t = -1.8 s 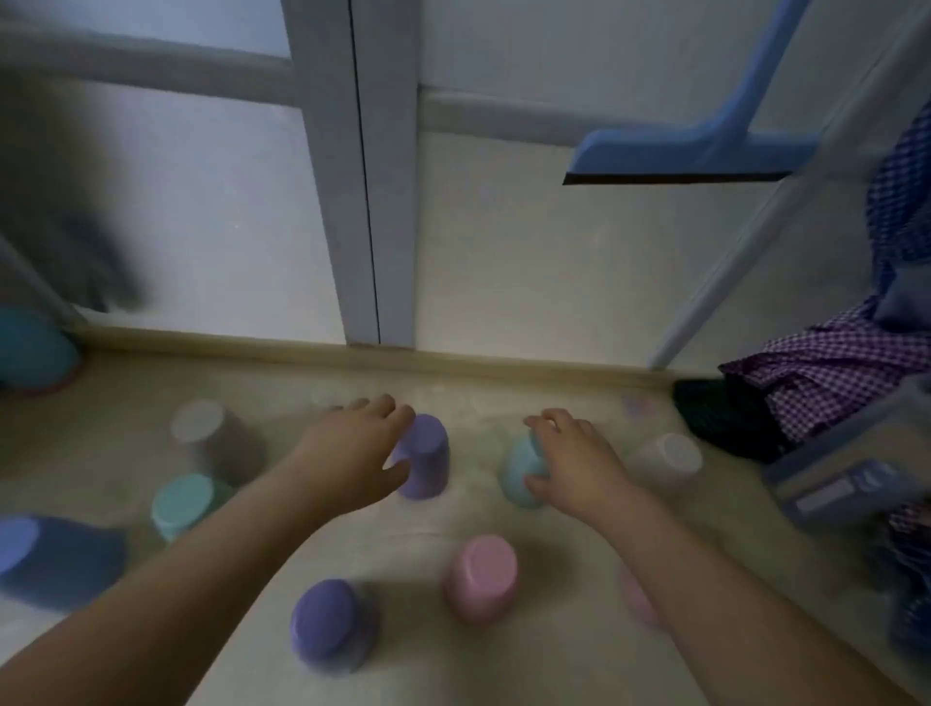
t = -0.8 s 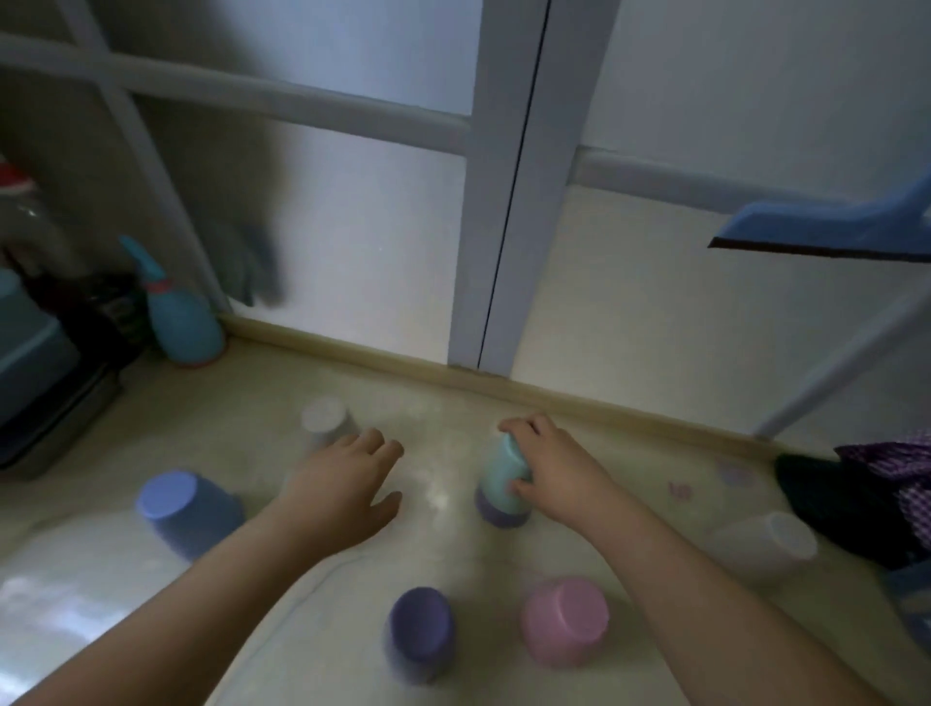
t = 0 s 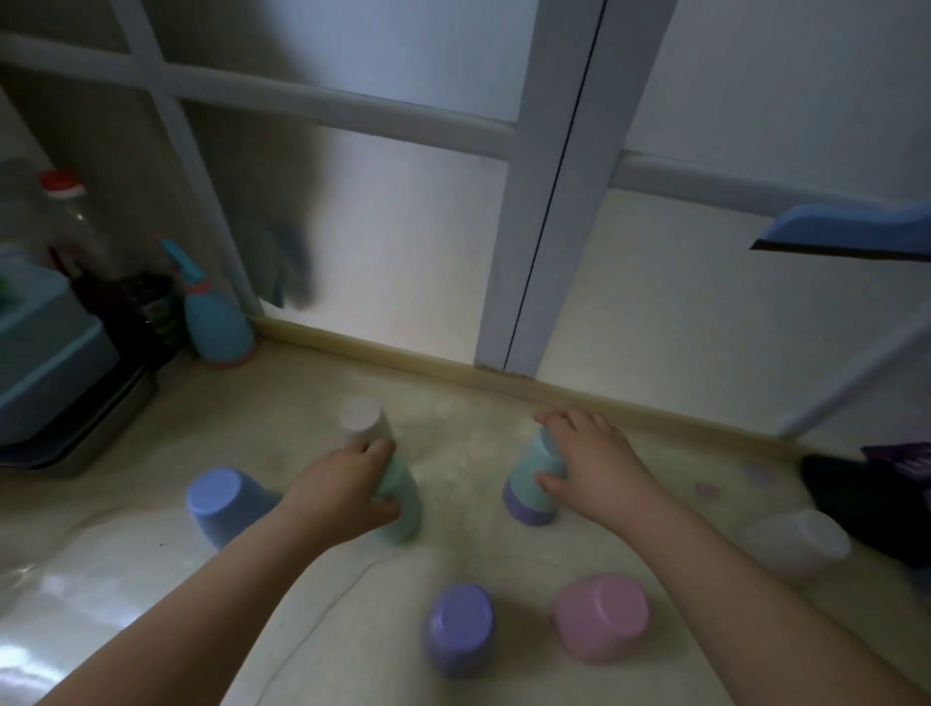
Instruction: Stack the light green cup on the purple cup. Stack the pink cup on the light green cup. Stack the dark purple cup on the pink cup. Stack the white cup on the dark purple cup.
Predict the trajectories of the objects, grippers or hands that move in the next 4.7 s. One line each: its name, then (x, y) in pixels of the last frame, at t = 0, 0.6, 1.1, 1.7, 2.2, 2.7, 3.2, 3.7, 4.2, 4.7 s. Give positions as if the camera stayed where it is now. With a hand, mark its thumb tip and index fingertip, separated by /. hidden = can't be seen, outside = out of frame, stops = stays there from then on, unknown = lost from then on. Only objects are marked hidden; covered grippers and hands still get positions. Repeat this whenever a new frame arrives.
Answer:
light green cup: (397, 498) (575, 426) (555, 451) (538, 477) stops
pink cup: (599, 616) (599, 616) (594, 615) (654, 400) (556, 431) (554, 452) stops
dark purple cup: (460, 627) (460, 627) (460, 627) (460, 627) (460, 627) (467, 629) (580, 302) (586, 417) (570, 426) (570, 426)
pink cup: (807, 684) (807, 684) (807, 684) (807, 684) (807, 684) (807, 684) (807, 684) (807, 684) (822, 681) (909, 667)
white cup: (796, 544) (796, 544) (796, 544) (796, 544) (796, 544) (796, 544) (796, 544) (796, 544) (796, 544) (827, 553)
left hand: (402, 498)/(395, 439) (606, 430)/(611, 367) (584, 466)/(588, 381) (525, 451)/(514, 398) (497, 487)/(488, 431) (469, 678)/(473, 592) (613, 325)/(608, 235) (660, 434)/(682, 334) (750, 608)/(764, 544) (844, 576)/(883, 513)
right hand: (534, 473)/(532, 409) (653, 506)/(663, 439) (610, 614)/(599, 523) (688, 422)/(687, 342) (573, 443)/(560, 369) (610, 508)/(626, 403) (655, 499)/(673, 405) (746, 559)/(763, 479) (823, 698)/(843, 605) (919, 688)/outside

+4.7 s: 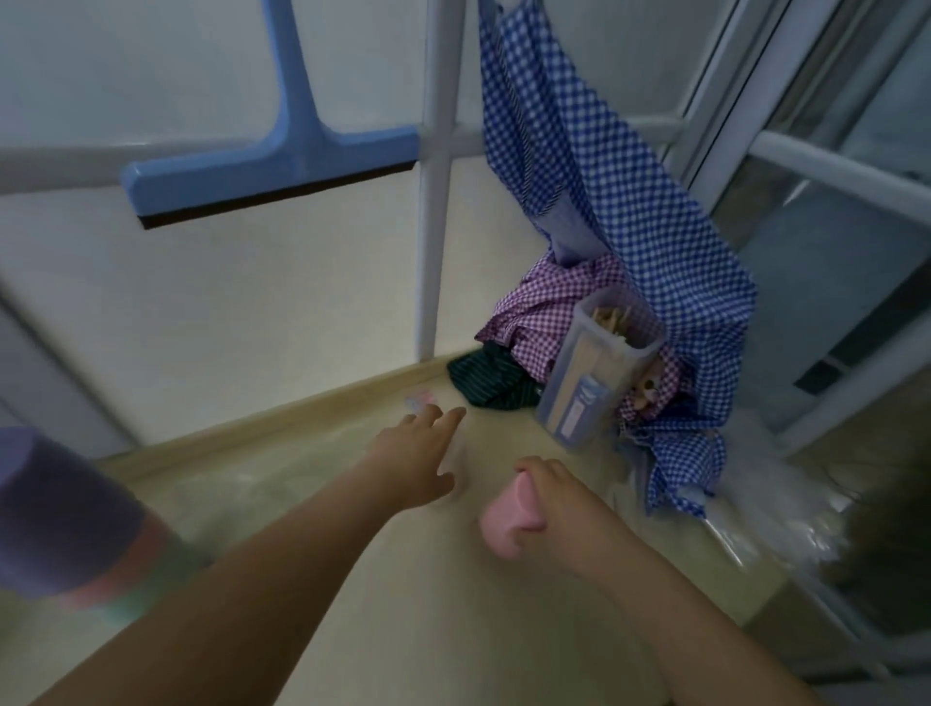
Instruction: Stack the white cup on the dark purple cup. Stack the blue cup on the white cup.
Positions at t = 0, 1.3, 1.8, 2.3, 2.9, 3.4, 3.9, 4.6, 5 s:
pink cup: (512, 515) outside (13, 466) (23, 523) stops
white cup: (452, 454) outside outside outside outside stops
left hand: (455, 473)/(463, 402) outside outside outside outside outside outside unknown
right hand: (513, 533)/(512, 460) outside outside (67, 498)/(40, 393) outside outside outside unknown

